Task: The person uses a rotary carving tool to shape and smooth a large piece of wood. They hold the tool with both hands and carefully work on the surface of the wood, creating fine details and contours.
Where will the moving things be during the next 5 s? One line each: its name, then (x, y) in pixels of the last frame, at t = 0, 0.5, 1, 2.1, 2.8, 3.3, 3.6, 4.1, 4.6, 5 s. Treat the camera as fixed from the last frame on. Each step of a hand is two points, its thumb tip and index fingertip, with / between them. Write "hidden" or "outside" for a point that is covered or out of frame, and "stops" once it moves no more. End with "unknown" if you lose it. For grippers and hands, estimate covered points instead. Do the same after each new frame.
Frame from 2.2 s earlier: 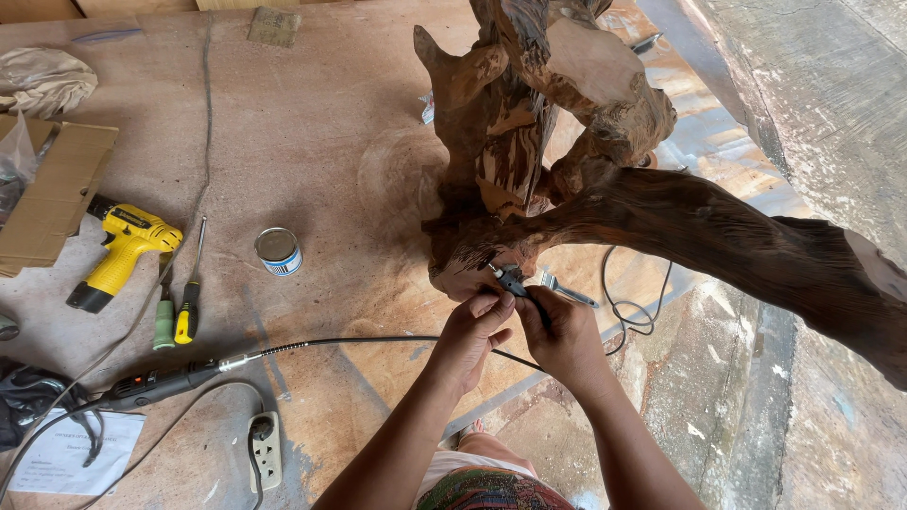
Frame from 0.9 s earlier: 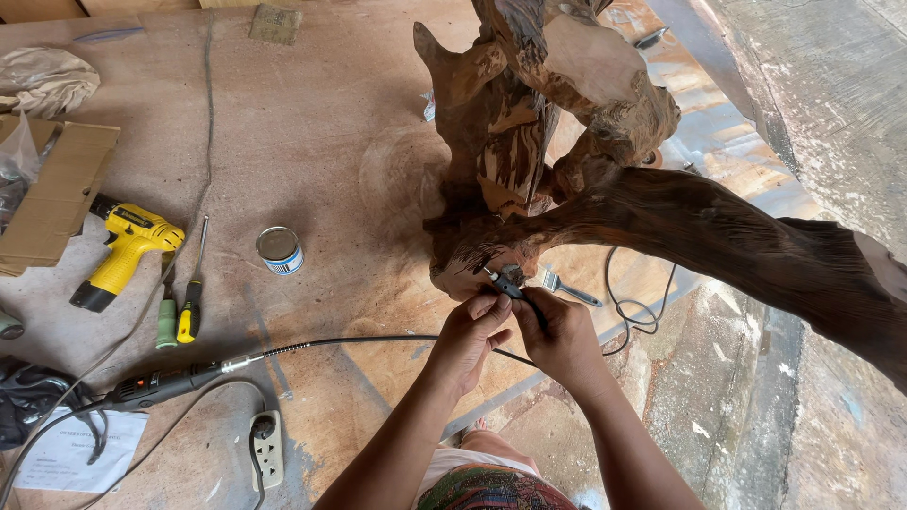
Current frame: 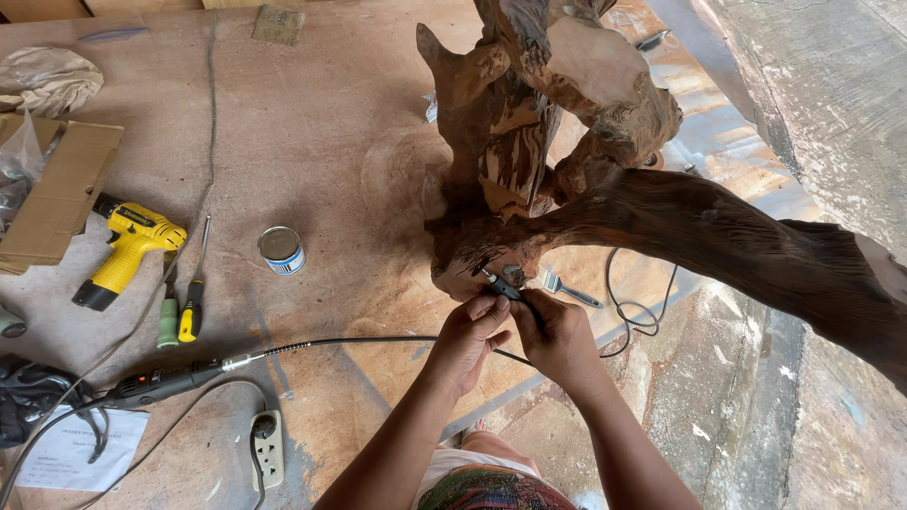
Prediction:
right hand: (519, 302)/(516, 315) (528, 298)/(523, 307) (532, 295)/(526, 301) (530, 301)/(518, 306) stops

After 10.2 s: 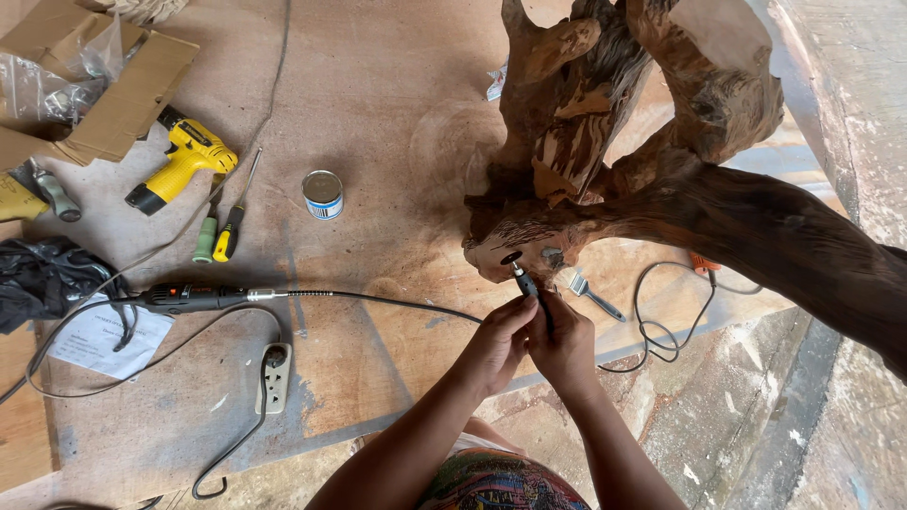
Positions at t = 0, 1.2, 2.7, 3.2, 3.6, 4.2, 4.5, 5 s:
left hand: (541, 295)/(548, 300) (511, 294)/(521, 303) (516, 287)/(528, 283) stops

